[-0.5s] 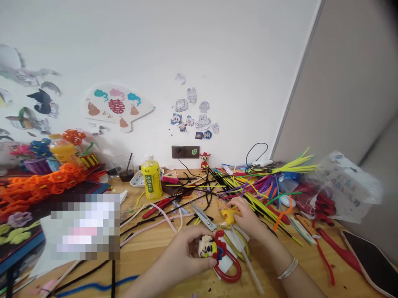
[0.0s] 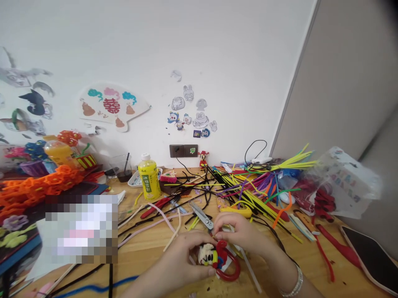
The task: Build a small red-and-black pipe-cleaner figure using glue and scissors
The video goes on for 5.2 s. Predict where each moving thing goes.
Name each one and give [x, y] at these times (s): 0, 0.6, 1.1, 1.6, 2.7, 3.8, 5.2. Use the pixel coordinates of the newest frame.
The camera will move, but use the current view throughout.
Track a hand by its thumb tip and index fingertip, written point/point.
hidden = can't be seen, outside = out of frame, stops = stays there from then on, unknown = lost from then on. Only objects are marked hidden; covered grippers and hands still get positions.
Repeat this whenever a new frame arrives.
red-and-black pipe-cleaner figure: [213, 255] [204, 233] [204, 233] [204, 233] [205, 236] [205, 233] [208, 241]
left hand: [218, 276]/[219, 251] [212, 244]/[211, 235] [210, 243]/[209, 237] [208, 244]/[207, 240] [208, 246]/[210, 238] [214, 243]/[210, 238] [217, 252]/[215, 243]
right hand: [213, 237]/[214, 240] [223, 213]/[224, 219] [217, 219]/[217, 226] [215, 220]/[216, 228] [216, 223]/[217, 230] [216, 220]/[217, 225] [213, 230]/[212, 224]

